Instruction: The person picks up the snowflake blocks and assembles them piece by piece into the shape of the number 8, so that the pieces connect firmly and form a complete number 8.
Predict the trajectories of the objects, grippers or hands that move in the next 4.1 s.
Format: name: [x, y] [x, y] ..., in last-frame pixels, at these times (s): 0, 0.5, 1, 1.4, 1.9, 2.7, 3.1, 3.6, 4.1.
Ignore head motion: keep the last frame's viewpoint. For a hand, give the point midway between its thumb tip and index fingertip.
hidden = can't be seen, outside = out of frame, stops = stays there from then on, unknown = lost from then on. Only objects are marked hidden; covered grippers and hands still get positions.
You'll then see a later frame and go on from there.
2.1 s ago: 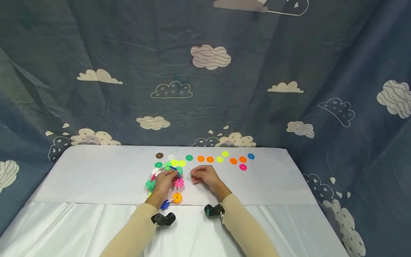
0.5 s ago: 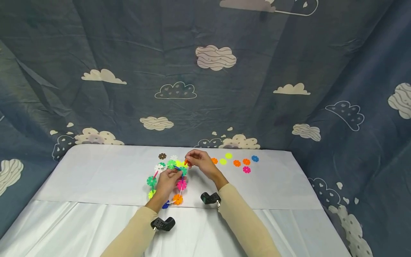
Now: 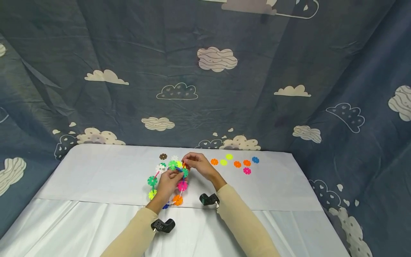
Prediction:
orange snowflake block: [215, 162] [215, 162] [215, 162] [215, 162] [214, 161] [206, 162] [187, 160] [184, 163] [183, 166]
right hand: [190, 160] [188, 163] [188, 167] [190, 168] [218, 159] [212, 160] [195, 158] [191, 160] [189, 163]

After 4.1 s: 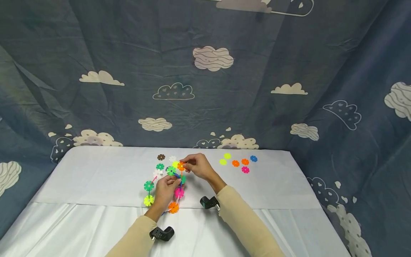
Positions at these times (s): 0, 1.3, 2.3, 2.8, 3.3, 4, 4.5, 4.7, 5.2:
multicolored snowflake block ring assembly: [166, 191] [175, 202] [173, 202] [174, 202] [173, 202] [172, 202] [173, 203] [174, 202] [184, 203]
orange snowflake block: [181, 173] [176, 178] [170, 180] [171, 179] [171, 179] [171, 180] [171, 181] [170, 179] [173, 183]
orange snowflake block: [181, 166] [174, 173] [168, 175] [169, 174] [169, 174] [169, 175] [168, 176] [168, 174] [167, 181]
neon yellow snowflake block: hidden hidden [184, 165] [182, 167] [171, 167] [169, 168] [168, 170] [167, 169] [164, 177]
left hand: [186, 177] [169, 172] [173, 174] [173, 174] [173, 174] [174, 174] [172, 175] [172, 174] [172, 181]
right hand: [187, 163] [182, 169] [190, 164] [188, 164] [176, 161] [173, 163] [174, 165] [174, 163] [191, 157]

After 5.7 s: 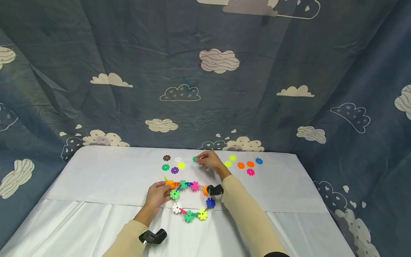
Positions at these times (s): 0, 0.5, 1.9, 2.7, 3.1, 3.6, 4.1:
neon yellow snowflake block: [166, 179] [167, 179] hidden [173, 175] [173, 176] [173, 178] [170, 180]
green snowflake block: [196, 159] [196, 159] [170, 167] [169, 171] [170, 171] [170, 172] [168, 174]
left hand: [174, 183] [176, 176] [180, 172] [181, 174] [182, 174] [175, 173] [171, 174]
right hand: [202, 159] [203, 159] [175, 163] [175, 167] [176, 167] [176, 168] [212, 158]

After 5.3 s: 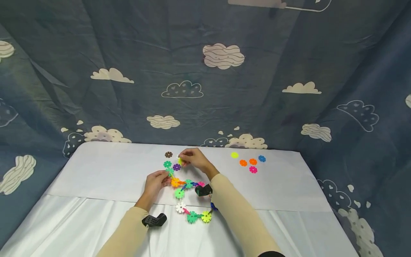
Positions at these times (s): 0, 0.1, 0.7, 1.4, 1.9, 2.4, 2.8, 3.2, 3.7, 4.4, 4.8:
neon yellow snowflake block: [180, 161] [176, 162] [171, 166] [170, 167] [170, 167] [170, 168] [170, 167] [170, 167] [169, 167] [170, 169] [171, 170]
purple snowflake block: [177, 167] [177, 167] [177, 167] [177, 167] [177, 167] [177, 167] [177, 169] [177, 164] [173, 163] [170, 163] [168, 165]
right hand: [187, 156] [181, 158] [177, 162] [176, 163] [176, 163] [182, 167] [184, 168] [181, 158] [178, 157] [174, 159] [173, 161]

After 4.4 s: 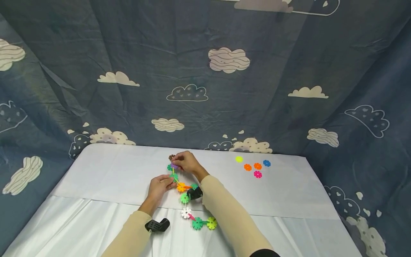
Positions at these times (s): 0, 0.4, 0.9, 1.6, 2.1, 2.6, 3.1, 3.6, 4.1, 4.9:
multicolored snowflake block ring assembly: [198, 203] [199, 204] [199, 204] [200, 204] [199, 204] [200, 203] [205, 201] [210, 197] stops
orange snowflake block: [188, 187] [191, 188] [189, 189] [190, 189] [189, 188] [190, 189] [193, 190] [196, 190] stops
orange snowflake block: [182, 187] [184, 188] [183, 188] [183, 189] [183, 189] [183, 188] [188, 186] [191, 193] stops
neon yellow snowflake block: [178, 183] [180, 184] [178, 184] [179, 185] [178, 185] [180, 185] [182, 182] [185, 190] stops
green snowflake block: [175, 178] [177, 179] [175, 180] [176, 180] [175, 180] [176, 180] [178, 179] [180, 188] stops
neon yellow snowflake block: [173, 172] [175, 173] [173, 173] [174, 174] [173, 175] [173, 174] [173, 174] [177, 182] stops
purple snowflake block: [174, 166] [172, 168] [174, 168] [174, 169] [171, 168] [173, 168] [171, 168] [175, 176] stops
right hand: [178, 162] [177, 164] [177, 164] [179, 165] [177, 165] [179, 165] [176, 165] [182, 171] [191, 161] [187, 168]

